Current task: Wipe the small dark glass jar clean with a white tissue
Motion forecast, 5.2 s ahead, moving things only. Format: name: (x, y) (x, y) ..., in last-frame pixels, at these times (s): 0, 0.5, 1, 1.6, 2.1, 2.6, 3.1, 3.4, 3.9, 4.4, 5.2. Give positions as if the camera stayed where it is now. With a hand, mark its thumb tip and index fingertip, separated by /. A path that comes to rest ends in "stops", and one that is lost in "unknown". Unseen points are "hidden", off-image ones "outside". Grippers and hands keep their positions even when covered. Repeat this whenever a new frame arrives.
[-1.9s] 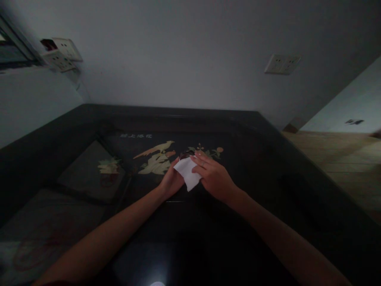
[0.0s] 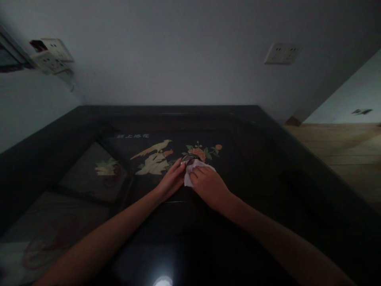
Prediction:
right hand: (192, 179)/(190, 176) (189, 178)/(182, 169) (190, 179)/(186, 171) (185, 177)/(182, 170) (191, 180)/(188, 175) (185, 180)/(180, 172) (188, 182)/(182, 172) (190, 181)/(186, 173) (185, 183)/(181, 176) (191, 180)/(186, 175) (192, 181)/(189, 178)

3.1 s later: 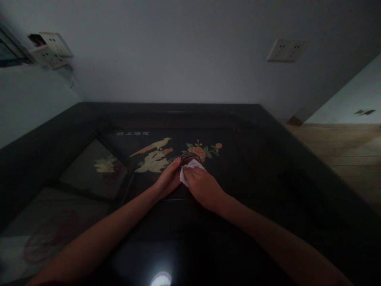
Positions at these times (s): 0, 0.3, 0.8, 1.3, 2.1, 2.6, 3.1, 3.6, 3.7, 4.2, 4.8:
right hand: (187, 180)/(181, 170) (189, 180)/(184, 171) (184, 181)/(180, 175) (190, 179)/(185, 173) (191, 180)/(188, 176) (187, 173)/(184, 170) (191, 177)/(186, 172) (178, 183)/(176, 164) (178, 183)/(176, 164) (191, 178)/(184, 171) (179, 183)/(177, 166)

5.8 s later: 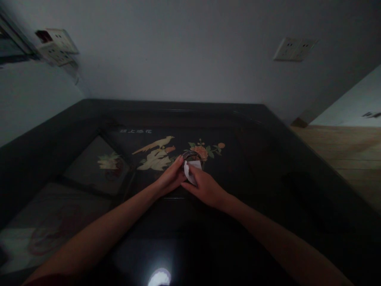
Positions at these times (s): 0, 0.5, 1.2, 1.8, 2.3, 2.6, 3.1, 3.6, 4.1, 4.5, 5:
white tissue: (192, 169) (192, 174) (193, 168) (198, 163) (191, 163) (193, 164) (190, 172) (194, 164) (193, 172) (192, 167) (190, 173)
right hand: (182, 184)/(181, 168) (191, 180)/(187, 173) (186, 181)/(182, 170) (195, 171)/(190, 164) (185, 177)/(182, 170) (185, 175)/(183, 167) (193, 175)/(187, 168) (186, 172)/(182, 160) (194, 176)/(188, 169) (182, 180)/(180, 166) (191, 178)/(186, 169)

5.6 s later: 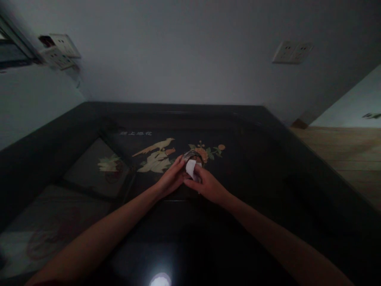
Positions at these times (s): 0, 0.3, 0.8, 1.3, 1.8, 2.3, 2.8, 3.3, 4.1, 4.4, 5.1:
white tissue: (192, 168) (198, 163) (191, 175) (189, 170) (189, 180) (191, 169) (193, 175) (194, 173) (199, 170) (201, 167) (194, 167)
right hand: (184, 181)/(181, 167) (190, 170)/(187, 165) (190, 182)/(184, 173) (181, 184)/(178, 168) (192, 182)/(186, 172) (183, 180)/(180, 168) (190, 182)/(188, 171) (185, 187)/(185, 173) (190, 183)/(191, 168) (195, 178)/(192, 165) (184, 173)/(181, 164)

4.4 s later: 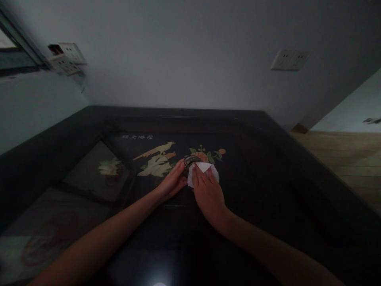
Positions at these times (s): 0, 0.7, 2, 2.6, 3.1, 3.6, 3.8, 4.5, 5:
white tissue: (202, 172) (194, 171) (194, 171) (198, 172) (195, 173) (193, 173) (192, 174) (194, 170) (195, 169)
right hand: (196, 183)/(192, 169) (185, 177)/(182, 168) (183, 181)/(182, 172) (196, 180)/(191, 169) (186, 184)/(186, 172) (186, 187)/(183, 172) (186, 188)/(183, 173) (183, 190)/(183, 169) (182, 189)/(182, 170)

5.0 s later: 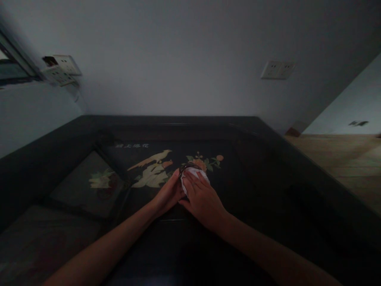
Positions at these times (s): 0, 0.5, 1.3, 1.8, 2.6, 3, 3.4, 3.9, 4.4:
right hand: (180, 200)/(179, 180) (179, 200)/(180, 179) (180, 200)/(184, 189) (187, 190)/(184, 176) (185, 190)/(185, 174) (181, 194)/(185, 187) (188, 189)/(185, 175) (181, 195)/(183, 185) (190, 189)/(187, 178)

